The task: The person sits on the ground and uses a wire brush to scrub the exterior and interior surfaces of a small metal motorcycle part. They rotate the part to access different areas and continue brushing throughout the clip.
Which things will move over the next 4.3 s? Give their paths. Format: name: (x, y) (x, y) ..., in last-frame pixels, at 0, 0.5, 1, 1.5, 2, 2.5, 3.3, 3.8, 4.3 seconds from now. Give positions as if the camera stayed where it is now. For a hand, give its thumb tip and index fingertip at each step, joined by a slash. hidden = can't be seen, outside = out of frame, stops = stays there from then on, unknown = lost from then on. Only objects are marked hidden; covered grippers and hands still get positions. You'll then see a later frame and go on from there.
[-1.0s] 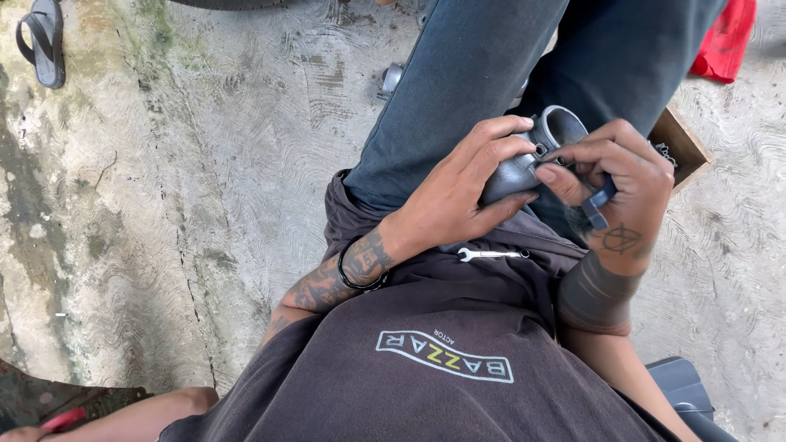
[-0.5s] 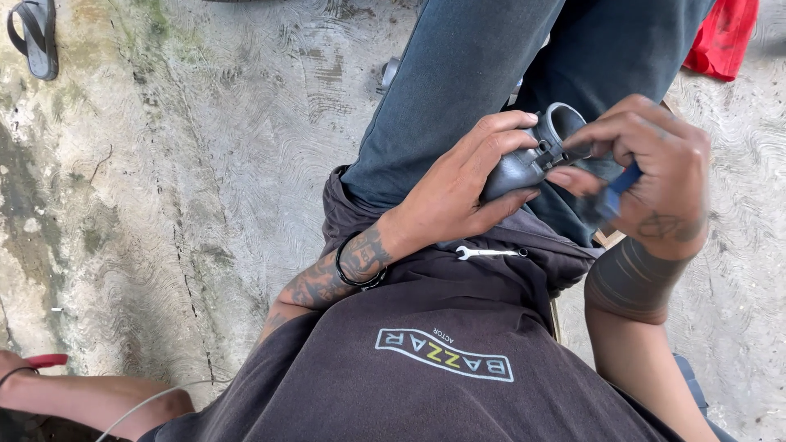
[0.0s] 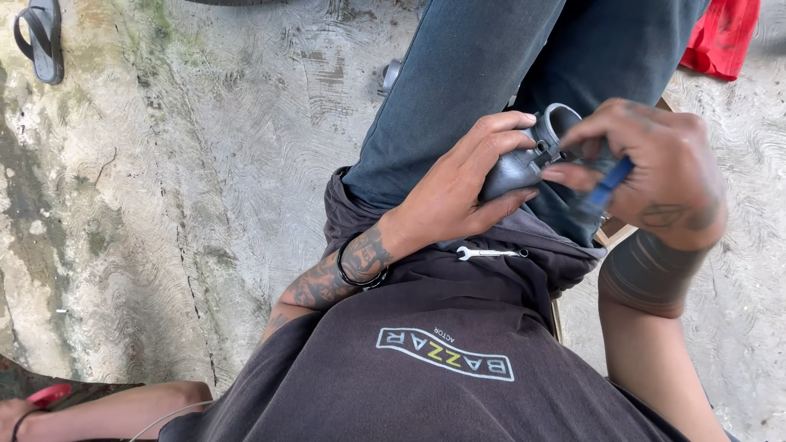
gray metal motorcycle part: (513, 169) (510, 169) (506, 179) (492, 177) (492, 146) (482, 155) (483, 157) (486, 158) (487, 164)
blue-handled wire brush: (605, 188) (596, 185) (580, 184) (577, 163) (562, 59) (545, 66) (564, 74) (592, 89) (600, 111)
left hand: (533, 194)/(533, 146) (531, 191)/(530, 138) (533, 192)/(533, 139) (526, 180)/(524, 124) (521, 106)/(518, 46) (506, 120)/(503, 74) (507, 123)/(503, 85) (518, 112)/(513, 78) (512, 102)/(515, 101)
right hand: (543, 175)/(567, 146) (544, 181)/(545, 136) (548, 165)/(538, 151) (528, 145)/(548, 138) (524, 61)/(520, 55) (521, 73)/(502, 71) (515, 57)/(511, 54) (531, 67)/(522, 57) (536, 88)/(534, 71)

